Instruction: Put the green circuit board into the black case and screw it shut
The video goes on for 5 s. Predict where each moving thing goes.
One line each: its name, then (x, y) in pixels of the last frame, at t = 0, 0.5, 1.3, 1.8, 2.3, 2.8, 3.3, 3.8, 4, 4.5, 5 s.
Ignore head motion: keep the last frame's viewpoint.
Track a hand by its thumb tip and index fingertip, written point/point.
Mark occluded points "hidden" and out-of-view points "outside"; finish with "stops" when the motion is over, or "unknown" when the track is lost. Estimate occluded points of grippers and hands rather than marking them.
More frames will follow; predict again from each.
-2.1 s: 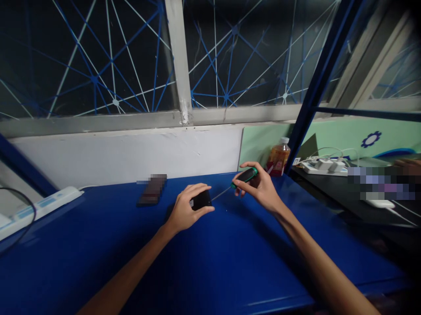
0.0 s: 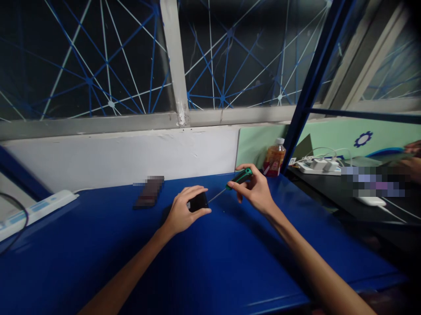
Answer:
black case: (191, 205) (185, 216) (186, 213) (187, 226) (190, 228) (189, 218) (186, 216) stops
left hand: (211, 210)/(208, 190) (212, 218)/(211, 200) (206, 217)/(207, 204) (200, 204)/(183, 209) (202, 204)/(207, 199) (199, 202)/(204, 198) (211, 214)/(210, 209) (209, 209)/(209, 210) stops

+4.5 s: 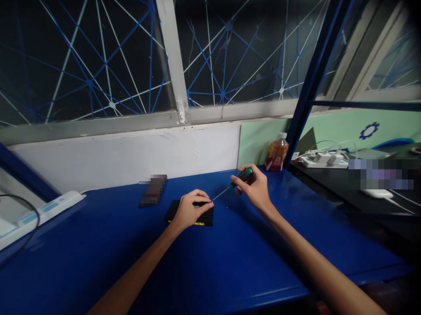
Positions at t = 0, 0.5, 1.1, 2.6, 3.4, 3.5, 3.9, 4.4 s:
black case: (190, 213) (190, 213) (190, 213) (196, 203) stops
left hand: (213, 203)/(214, 203) (213, 203)/(213, 204) (213, 203)/(213, 205) (215, 214)/(212, 190) (216, 214)/(212, 187) (216, 214)/(212, 186) (216, 214)/(212, 186) (214, 212)/(210, 183)
right hand: (233, 176)/(240, 172) (232, 177)/(239, 171) (230, 178)/(237, 171) (238, 171)/(246, 167) (245, 169)/(245, 162) (243, 170)/(245, 163) (242, 169)/(244, 164) (244, 167)/(243, 169)

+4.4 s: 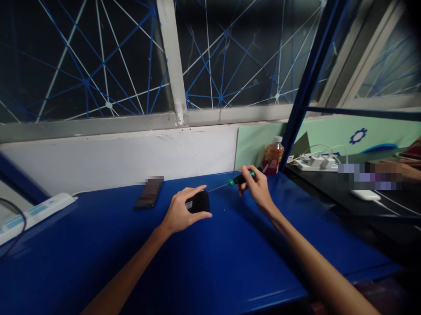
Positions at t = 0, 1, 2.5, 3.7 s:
black case: (192, 205) (192, 205) (194, 207) (185, 216)
green and black screwdriver: (236, 180) (236, 179) (237, 180) (243, 187)
left hand: (212, 214)/(207, 186) (211, 214)/(208, 186) (213, 216)/(210, 187) (213, 229)/(215, 199)
right hand: (242, 170)/(241, 172) (238, 174)/(241, 169) (234, 177)/(240, 167) (242, 180)/(243, 178)

